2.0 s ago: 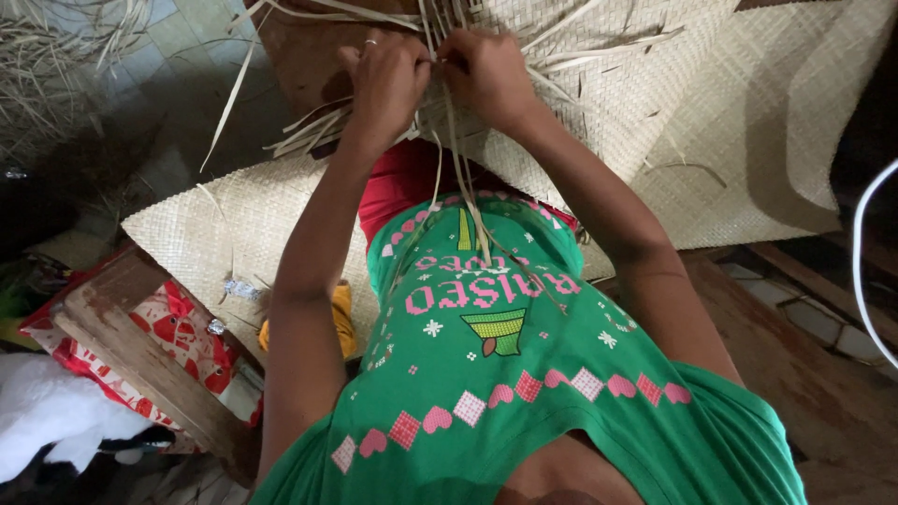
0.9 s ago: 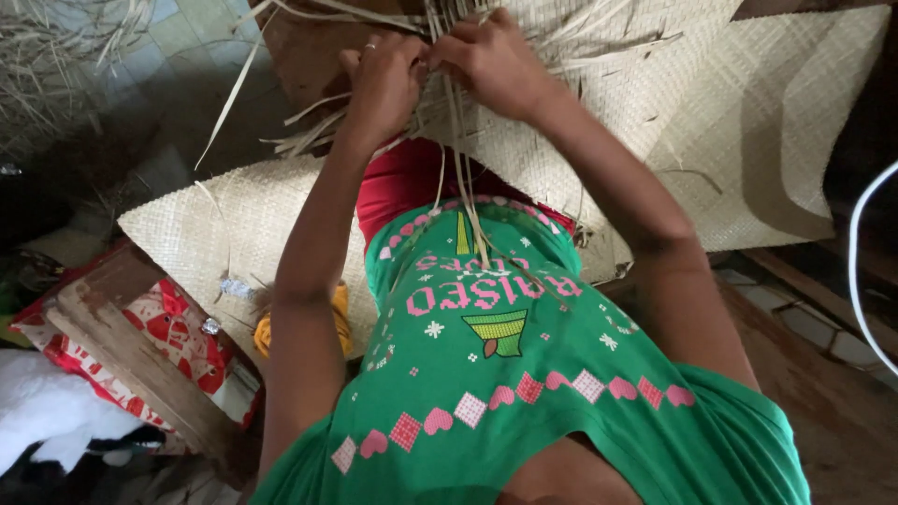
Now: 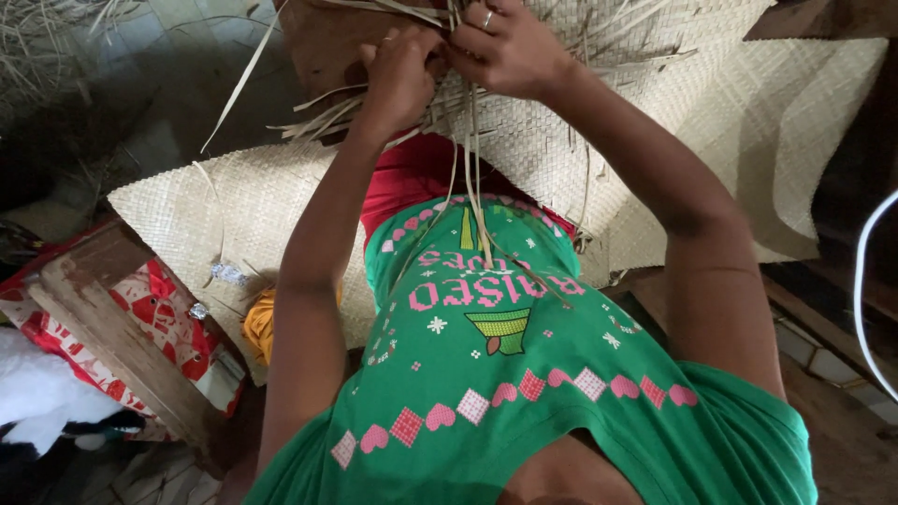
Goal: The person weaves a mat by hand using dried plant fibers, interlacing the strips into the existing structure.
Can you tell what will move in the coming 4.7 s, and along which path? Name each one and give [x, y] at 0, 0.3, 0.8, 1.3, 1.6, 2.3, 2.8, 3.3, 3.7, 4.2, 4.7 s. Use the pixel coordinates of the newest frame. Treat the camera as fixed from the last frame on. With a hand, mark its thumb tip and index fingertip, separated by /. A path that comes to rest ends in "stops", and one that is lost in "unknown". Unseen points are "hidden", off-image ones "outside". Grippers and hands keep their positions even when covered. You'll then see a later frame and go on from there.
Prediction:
left hand: [417, 70]/[436, 60] [437, 58]/[445, 57] [437, 61]/[447, 60] [441, 59]/[446, 62] [441, 65]/[451, 63] [451, 64]/[455, 58] [442, 56]/[447, 56] [441, 63]/[454, 55] [452, 72]/[459, 59] [451, 68]/[456, 61] [442, 62]/[447, 58]
right hand: [441, 43]/[453, 50] [446, 40]/[454, 44] [459, 55]/[468, 55] [460, 61]/[464, 60] [463, 60]/[462, 60] [461, 62]/[461, 59] [472, 62]/[467, 53] [473, 64]/[467, 60] [475, 62]/[462, 57] [469, 64]/[463, 60] [470, 70]/[468, 58]

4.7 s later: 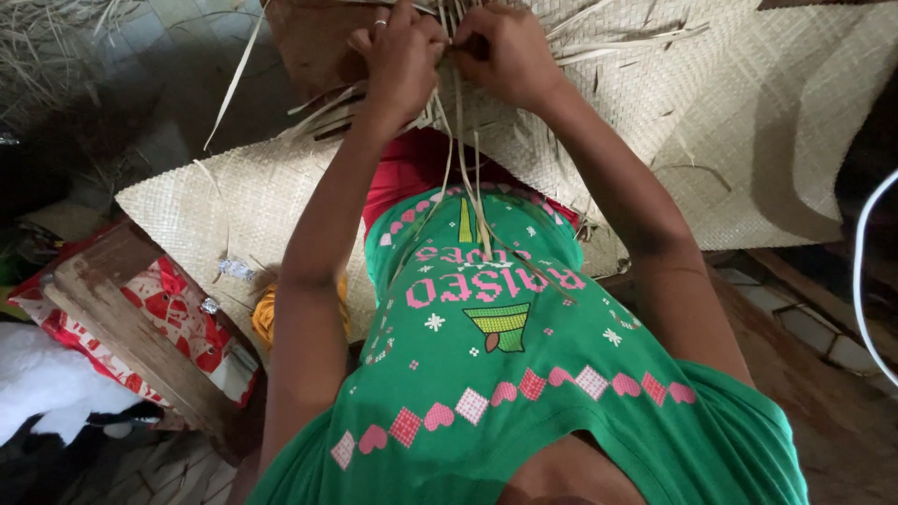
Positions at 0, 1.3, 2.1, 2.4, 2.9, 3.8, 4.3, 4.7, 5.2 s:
left hand: [436, 49]/[441, 45] [434, 48]/[445, 44] [428, 42]/[429, 66] [427, 41]/[432, 47] [431, 50]/[436, 51] stops
right hand: [464, 56]/[461, 43] [466, 48]/[457, 49] [466, 52]/[454, 42] [467, 47]/[454, 38] [466, 48]/[455, 41] [456, 44]/[447, 42] [443, 39]/[446, 43] [438, 37]/[450, 49] [456, 52]/[456, 52]

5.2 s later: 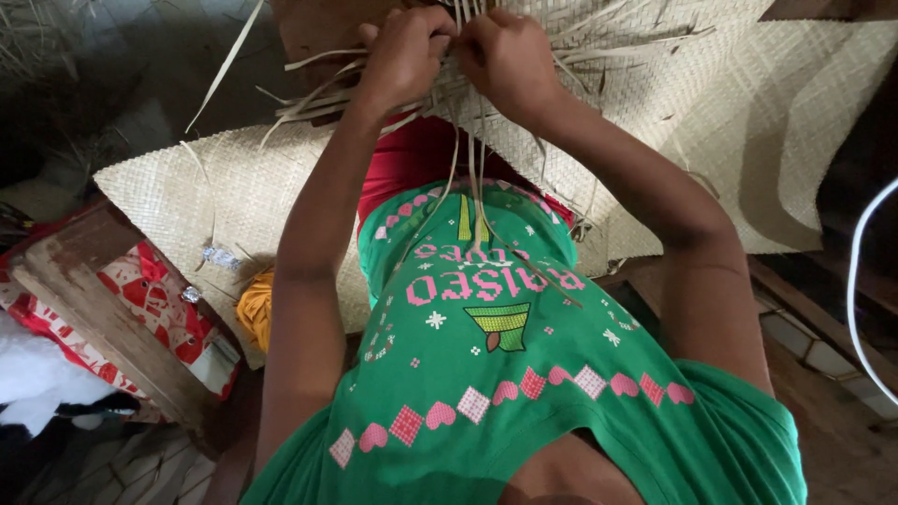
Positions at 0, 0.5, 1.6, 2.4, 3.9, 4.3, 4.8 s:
bunch of dried fiber weaving strips: [459, 38] [459, 42] [459, 41] [460, 39] [465, 51] [467, 54] [469, 45]
left hand: [443, 39]/[455, 42] [440, 43]/[452, 50] [438, 38]/[429, 63] [438, 46]/[437, 58] [451, 32]/[452, 47] [456, 36]/[457, 49] [455, 56]/[464, 50]
right hand: [470, 45]/[469, 46] [475, 48]/[464, 43] [471, 44]/[465, 41] [458, 39]/[457, 29] [463, 73]/[467, 78] [470, 68]/[467, 75] [488, 1]/[485, 9]

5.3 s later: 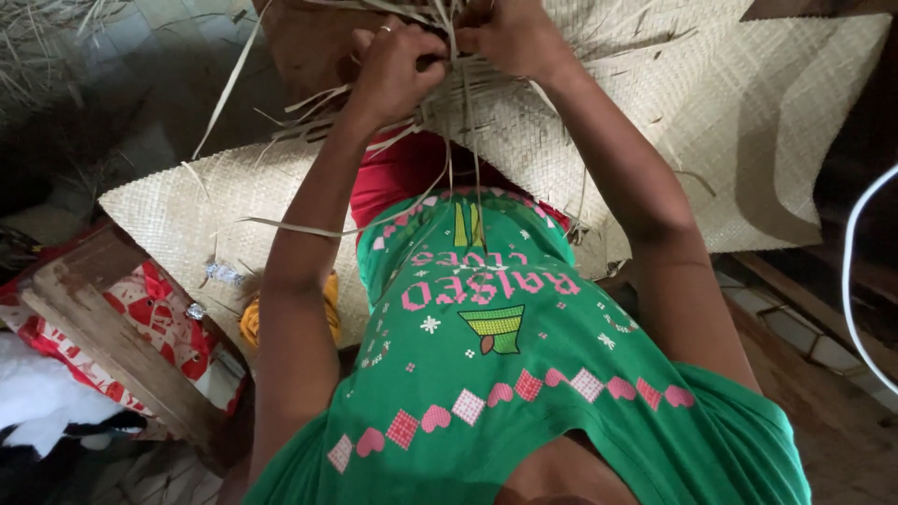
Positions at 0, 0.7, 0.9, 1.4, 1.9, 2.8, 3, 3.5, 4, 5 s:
bunch of dried fiber weaving strips: [453, 52] [461, 61] [462, 62] [453, 71] [450, 78] [465, 65] [468, 66] [473, 57] [461, 47] [474, 55]
left hand: [441, 64]/[448, 58] [445, 56]/[450, 61] [450, 59]/[456, 57] [446, 60]/[444, 74] [447, 51]/[443, 68] [456, 51]/[443, 71] [461, 58]/[454, 73] [467, 71]/[460, 68] [457, 68]/[457, 61] [466, 54]/[447, 63]
right hand: [454, 36]/[453, 36] [466, 92]/[465, 79] [469, 91]/[458, 87] [436, 107]/[456, 80] [441, 115]/[451, 106] [467, 84]/[467, 89] [465, 85]/[466, 89] [482, 56]/[487, 76] [469, 33]/outside [482, 91]/[476, 90]

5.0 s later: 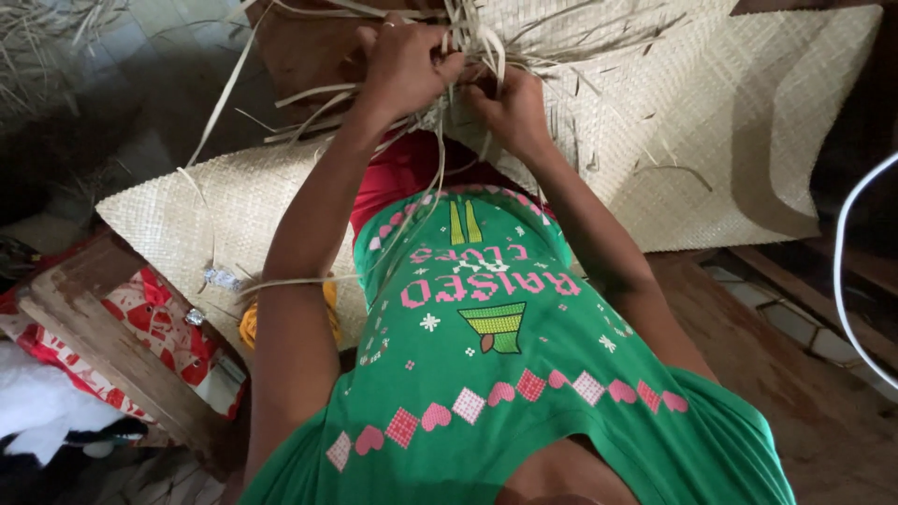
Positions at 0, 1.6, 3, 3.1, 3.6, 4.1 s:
bunch of dried fiber weaving strips: [467, 56] [424, 67] [436, 67] stops
right hand: [475, 92]/[470, 91] [421, 131]/[405, 120] [421, 125]/[412, 120] stops

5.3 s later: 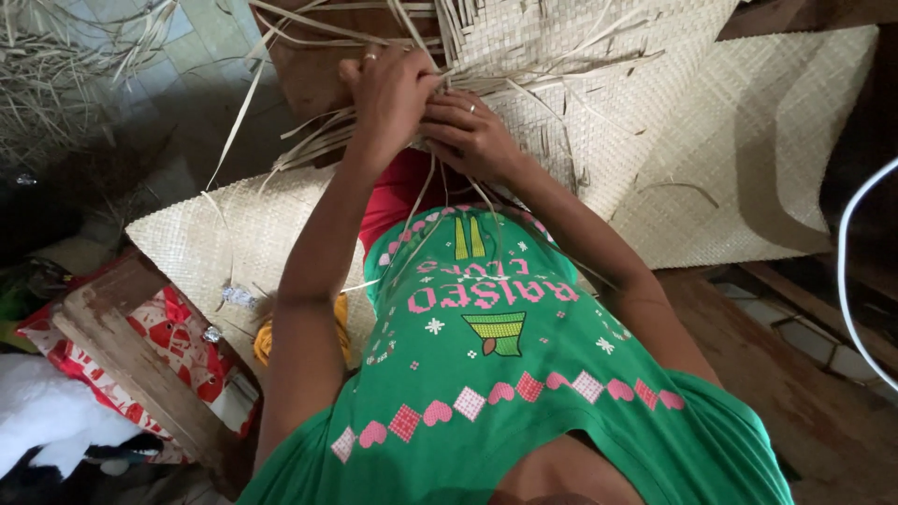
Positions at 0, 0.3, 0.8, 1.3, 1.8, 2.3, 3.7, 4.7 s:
bunch of dried fiber weaving strips: [439, 83] [434, 83] [439, 84] [431, 66] [434, 75] stops
left hand: [440, 76]/[429, 77] [431, 74]/[420, 84] [428, 79]/[420, 88] [417, 70]/[427, 69] [426, 94]/[443, 95] [403, 95]/[397, 109] [415, 76]/[417, 95] [420, 79]/[420, 91]
right hand: [423, 138]/[416, 128] [414, 141]/[413, 129] [465, 67]/[462, 82] [432, 59]/[430, 50] [426, 74]/[431, 65] [438, 61]/[409, 50] [459, 93]/[451, 74] [444, 69]/[441, 67]

